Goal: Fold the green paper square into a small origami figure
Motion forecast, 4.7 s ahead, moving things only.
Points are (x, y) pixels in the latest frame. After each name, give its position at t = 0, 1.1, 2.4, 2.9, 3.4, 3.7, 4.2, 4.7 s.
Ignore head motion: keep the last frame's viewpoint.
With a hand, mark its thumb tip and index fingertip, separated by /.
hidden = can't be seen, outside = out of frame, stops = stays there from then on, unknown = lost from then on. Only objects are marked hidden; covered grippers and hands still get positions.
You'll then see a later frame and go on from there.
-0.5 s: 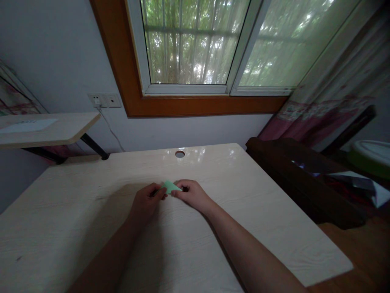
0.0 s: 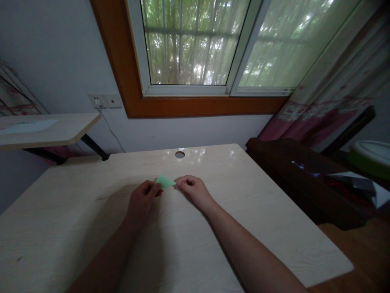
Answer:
folded green paper: (164, 181) (167, 189) (171, 182) (171, 187) (170, 193) (170, 192) stops
left hand: (160, 185)/(160, 190) (168, 194)/(167, 198) (163, 190)/(165, 183) (165, 190)/(167, 190) (166, 191)/(166, 189) (163, 189)/(163, 185) (161, 186)/(160, 182) (164, 188)/(165, 189)
right hand: (178, 184)/(177, 186) (173, 191)/(174, 195) (176, 186)/(178, 191) (176, 185)/(177, 193) (175, 187)/(175, 189) (176, 186)/(176, 188) (174, 195)/(169, 187) (175, 188)/(173, 190)

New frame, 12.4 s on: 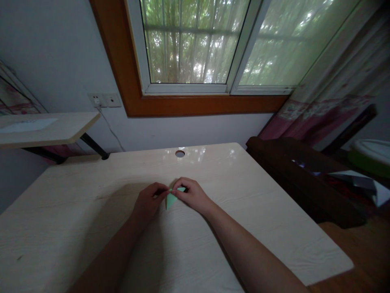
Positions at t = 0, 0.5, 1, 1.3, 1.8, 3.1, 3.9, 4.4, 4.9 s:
folded green paper: (171, 197) (170, 190) (170, 190) (171, 192) (171, 194) (170, 190) (170, 198) (164, 192) (161, 188)
left hand: (168, 192)/(168, 191) (164, 188)/(163, 188) (165, 188)/(164, 186) (168, 191)/(168, 192) (167, 191)/(167, 196) (165, 189)/(165, 192) (168, 191)/(166, 194) (160, 185)/(159, 189) (155, 181)/(156, 183)
right hand: (173, 192)/(174, 192) (172, 193)/(172, 180) (174, 192)/(175, 180) (173, 193)/(174, 181) (177, 185)/(179, 175) (177, 184)/(176, 188) (173, 193)/(173, 195) (176, 191)/(174, 193) (174, 187)/(172, 186)

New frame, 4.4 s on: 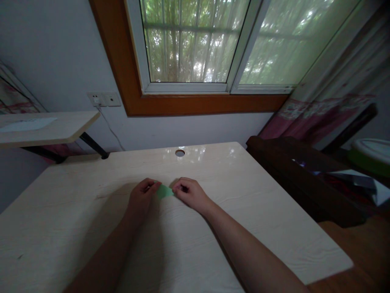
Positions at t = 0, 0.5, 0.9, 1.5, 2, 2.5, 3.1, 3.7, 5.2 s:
folded green paper: (164, 191) (161, 188) (168, 188) (171, 188) (172, 183) (172, 193) (171, 193) (169, 189) (172, 188)
left hand: (159, 184)/(159, 188) (154, 180)/(155, 183) (162, 185)/(161, 188) (163, 187)/(163, 191) (159, 182)/(159, 181) (167, 191)/(167, 194) (167, 191)/(166, 195) (164, 188)/(164, 192) (171, 194)/(171, 183)
right hand: (175, 190)/(174, 193) (174, 186)/(172, 186) (176, 185)/(174, 187) (178, 183)/(177, 186) (181, 179)/(180, 182) (175, 188)/(173, 187) (176, 188)/(174, 189) (177, 182)/(176, 185) (182, 179)/(181, 184)

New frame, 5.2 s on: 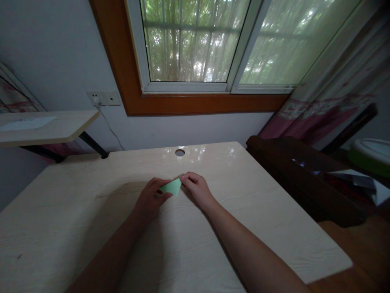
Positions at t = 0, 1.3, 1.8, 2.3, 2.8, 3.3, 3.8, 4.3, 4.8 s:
folded green paper: (172, 187) (169, 190) (168, 187) (163, 181) (167, 181) (168, 181) (170, 184) (171, 188) (173, 191)
left hand: (171, 193)/(171, 183) (165, 187)/(166, 189) (162, 184)/(161, 180) (159, 181)/(155, 174) (162, 185)/(163, 174) (163, 189)/(164, 184) (166, 191)/(161, 189) (168, 192)/(170, 186) (167, 190)/(167, 189)
right hand: (182, 178)/(181, 183) (175, 185)/(174, 185) (176, 186)/(177, 187) (177, 185)/(177, 179) (175, 188)/(172, 185) (174, 188)/(173, 186) (175, 185)/(178, 184) (174, 188)/(172, 181) (175, 185)/(176, 188)

